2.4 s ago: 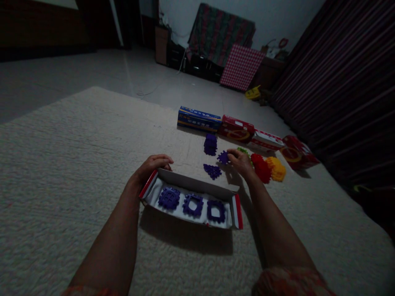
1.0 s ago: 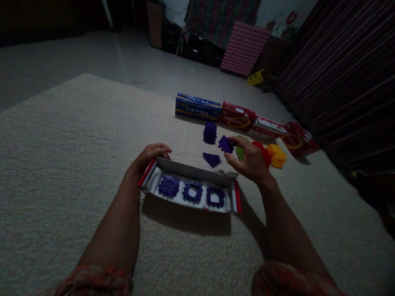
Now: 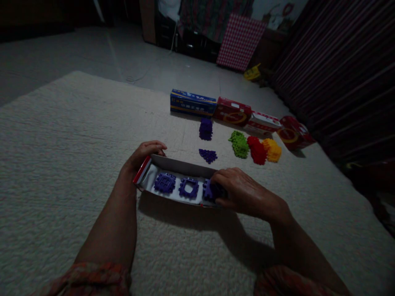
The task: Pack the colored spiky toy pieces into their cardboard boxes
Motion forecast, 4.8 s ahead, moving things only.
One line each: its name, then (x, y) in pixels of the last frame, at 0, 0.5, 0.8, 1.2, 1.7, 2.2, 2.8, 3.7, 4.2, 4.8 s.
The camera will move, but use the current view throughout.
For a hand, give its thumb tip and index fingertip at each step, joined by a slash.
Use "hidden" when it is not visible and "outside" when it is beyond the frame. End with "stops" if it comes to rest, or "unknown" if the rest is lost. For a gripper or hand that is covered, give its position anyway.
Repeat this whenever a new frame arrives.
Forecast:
purple spiky window square: hidden hidden (207, 123) (206, 123) (208, 130) (180, 173) (163, 181) stops
right hand: (220, 198)/(213, 189) (217, 148)/(213, 148) (212, 136)/(209, 127) (210, 136)/(208, 130) (215, 130)/(214, 129) (186, 169)/(184, 167) (170, 171)/(170, 170) (207, 135)/(206, 128) (206, 137)/(207, 128) (212, 135)/(211, 133)

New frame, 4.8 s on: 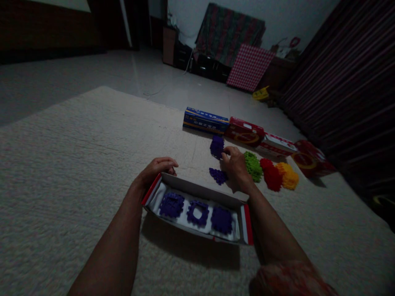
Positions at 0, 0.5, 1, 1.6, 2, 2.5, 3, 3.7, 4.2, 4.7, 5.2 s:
solid purple spiky square: (218, 146) (221, 167) (198, 213) stops
purple spiky window square: hidden (218, 142) (218, 142) (218, 142) (218, 142) (217, 141) (218, 142) (234, 155) (229, 220) (227, 219) (223, 218)
right hand: (223, 154)/(222, 151) (229, 163)/(228, 161) (208, 202)/(202, 206) (208, 202)/(204, 206) (229, 162)/(224, 162) (219, 151)/(220, 143) (220, 152)/(220, 146) (239, 157)/(239, 153) (238, 212)/(231, 211) (238, 216)/(232, 213) (239, 221)/(231, 225)

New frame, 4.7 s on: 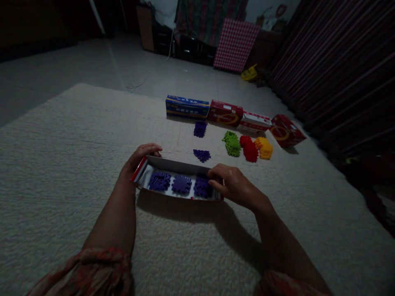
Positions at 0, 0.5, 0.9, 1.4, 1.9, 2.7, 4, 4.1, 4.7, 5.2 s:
solid purple spiky square: (200, 127) (200, 127) (200, 127) (200, 127) (200, 125) (200, 127) (160, 180) stops
right hand: (213, 181)/(208, 180) (215, 186)/(209, 190) (212, 187)/(206, 194) (215, 148)/(208, 148) (206, 123)/(204, 119) (202, 123)/(202, 123) (166, 184)/(166, 180) (165, 184)/(165, 179) (205, 134)/(204, 134) (207, 126)/(208, 123)

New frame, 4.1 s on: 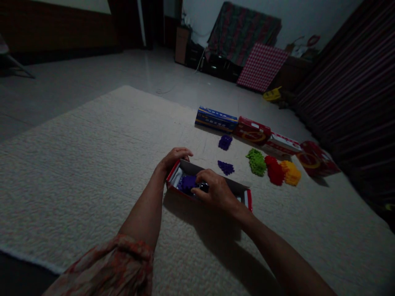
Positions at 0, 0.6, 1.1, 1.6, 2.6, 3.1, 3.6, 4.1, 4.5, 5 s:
purple spiky window square: (226, 140) (226, 140) (226, 140) (226, 140) (225, 139) (224, 140) (223, 147) (224, 150) (223, 150) (227, 155)
right hand: (194, 189)/(196, 185) (236, 148)/(234, 148) (232, 141)/(233, 137) (228, 140)/(227, 137) (224, 146)/(221, 139) (224, 146)/(219, 143) (222, 153)/(220, 144) (227, 151)/(227, 149) (220, 151)/(228, 147) (227, 157)/(230, 151)

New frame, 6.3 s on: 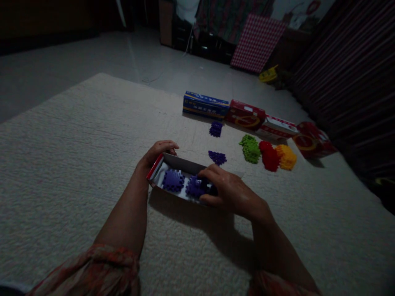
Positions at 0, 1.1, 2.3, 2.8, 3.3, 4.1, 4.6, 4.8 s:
purple spiky window square: (216, 127) (216, 127) hidden (217, 126) (225, 129) (223, 190) (220, 193) (220, 195)
left hand: (175, 145)/(177, 148) (174, 142)/(177, 148) (161, 133)/(162, 140) (162, 134)/(162, 140) stops

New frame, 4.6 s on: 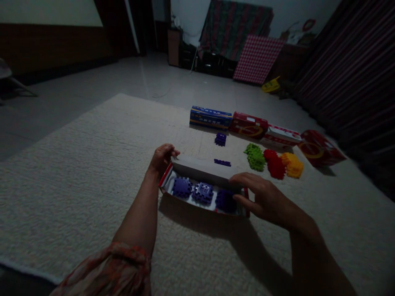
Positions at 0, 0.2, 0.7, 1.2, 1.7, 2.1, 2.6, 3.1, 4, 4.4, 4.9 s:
purple spiky window square: (221, 138) (221, 138) (221, 138) (221, 136) (225, 134) (216, 172) (203, 190) stops
purple spiky window square: hidden hidden hidden hidden (220, 139) (220, 139) (220, 139) (220, 139) (223, 142) (224, 144) (230, 143)
left hand: (173, 146)/(172, 149) (173, 147)/(172, 150) (179, 144)/(178, 148) stops
right hand: (236, 194)/(229, 184) (236, 180)/(230, 173) (232, 143)/(229, 140) (220, 139)/(219, 134) (224, 138)/(223, 129) (218, 183)/(212, 166) (209, 198)/(204, 185) (230, 161)/(227, 159) unknown

